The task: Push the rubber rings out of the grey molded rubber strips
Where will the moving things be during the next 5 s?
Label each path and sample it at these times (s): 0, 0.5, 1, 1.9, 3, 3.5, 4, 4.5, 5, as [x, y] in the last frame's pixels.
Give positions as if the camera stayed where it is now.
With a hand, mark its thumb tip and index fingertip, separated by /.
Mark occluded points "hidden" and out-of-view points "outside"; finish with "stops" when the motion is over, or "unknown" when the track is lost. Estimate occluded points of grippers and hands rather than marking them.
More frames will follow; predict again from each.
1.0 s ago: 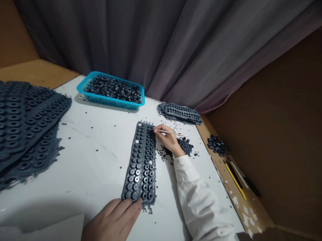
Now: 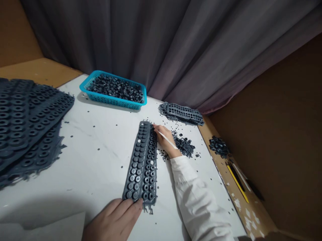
grey molded rubber strip: [143, 164] [144, 163] [143, 163] [144, 164] [147, 164] [144, 162] [141, 151] stops
long white tweezer-like tool: [166, 139] [170, 132] [168, 134] [171, 128] [185, 123] [192, 121] [195, 124] [188, 163] [175, 205]
left hand: outside/[144, 210] outside/[143, 210] [141, 239]/[143, 210] outside/[143, 209] [136, 224]/[144, 210] [153, 127]/[152, 122] [148, 117]/[147, 113] [128, 206]/[137, 191] [125, 207]/[137, 187]
right hand: [156, 130]/[152, 131] [157, 128]/[155, 127] [155, 130]/[154, 131] [158, 126]/[157, 128] [174, 121]/[172, 122] [183, 133]/[183, 134] [177, 125]/[176, 127] [166, 157]/[165, 158] [150, 194]/[147, 195]

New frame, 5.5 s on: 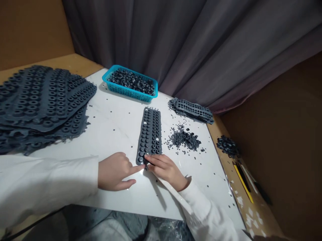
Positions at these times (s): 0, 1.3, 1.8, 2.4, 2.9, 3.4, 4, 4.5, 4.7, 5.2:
long white tweezer-like tool: [169, 187] [172, 177] [172, 179] [175, 173] [170, 184] [178, 170] [187, 154] [173, 166] [170, 171] [185, 155]
right hand: [151, 170]/[147, 171] [152, 163]/[150, 163] [157, 155]/[154, 156] [153, 163]/[151, 163] [154, 158]/[148, 157] unknown

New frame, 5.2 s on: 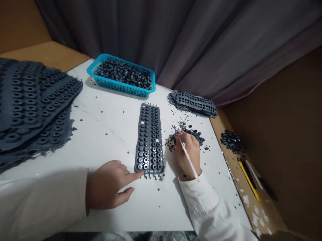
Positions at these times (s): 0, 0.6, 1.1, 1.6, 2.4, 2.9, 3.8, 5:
long white tweezer-like tool: [189, 159] [178, 168] [171, 177] [170, 170] [175, 169] [176, 159] [178, 151] [169, 155]
right hand: [178, 138]/[175, 138] [154, 157]/[152, 157] [150, 157]/[148, 158] [153, 149]/[148, 149] [151, 157]/[150, 157] [159, 145]/[154, 146] [165, 137]/[161, 137] [151, 143]/[149, 144]

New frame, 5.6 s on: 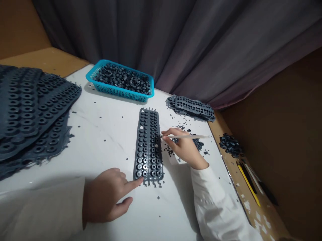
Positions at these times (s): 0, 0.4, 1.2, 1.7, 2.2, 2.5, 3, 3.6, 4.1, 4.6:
long white tweezer-like tool: [186, 137] [172, 146] [187, 129] [197, 125] [172, 150] [172, 145] [169, 149] [168, 142] [166, 148] [202, 123]
right hand: [163, 137]/[162, 139] [151, 143]/[150, 145] [174, 134]/[175, 138] [175, 130]/[176, 134] [153, 140]/[152, 140] [152, 140]/[151, 140] [150, 140]/[149, 140] [152, 135]/[151, 135] [150, 137]/[147, 138] [186, 127]/[189, 131]

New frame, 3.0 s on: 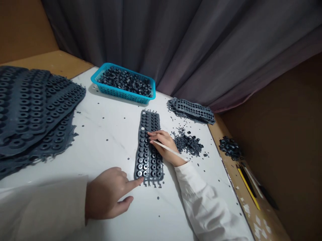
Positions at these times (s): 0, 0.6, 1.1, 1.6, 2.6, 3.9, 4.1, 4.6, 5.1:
long white tweezer-like tool: [170, 150] [168, 143] [167, 149] [202, 126] [167, 139] [211, 120] [210, 120] [196, 123] [201, 123]
left hand: [127, 194]/[143, 180] [128, 193]/[143, 180] [128, 194]/[143, 179] [127, 194]/[143, 180] [127, 194]/[143, 180] [137, 177]/[135, 183] [135, 182]/[136, 187] [132, 185]/[132, 192] [132, 185]/[131, 192]
right hand: [151, 141]/[150, 141] [153, 136]/[152, 136] [150, 138]/[148, 138] [187, 129]/[189, 132] [152, 132]/[150, 132] [186, 128]/[188, 131] [187, 129]/[189, 132] [183, 132]/[184, 134] [181, 128]/[181, 130]

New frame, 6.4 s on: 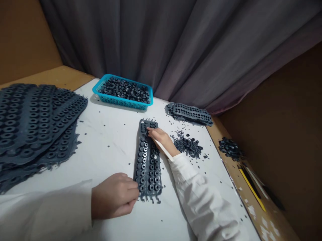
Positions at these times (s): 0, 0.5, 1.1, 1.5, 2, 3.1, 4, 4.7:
long white tweezer-like tool: [163, 147] [165, 146] [166, 136] [192, 133] [212, 146] [212, 155] [212, 156] [216, 157]
left hand: [133, 193]/[130, 202] [136, 193]/[139, 197] [140, 201]/[136, 206] [137, 200]/[137, 206] [136, 198]/[136, 207] stops
right hand: [150, 136]/[147, 138] [149, 138]/[148, 139] [152, 128]/[152, 130] [174, 125]/[173, 126] [188, 141]/[189, 145] [190, 144]/[192, 144] [190, 145]/[191, 147] [194, 145]/[195, 148]

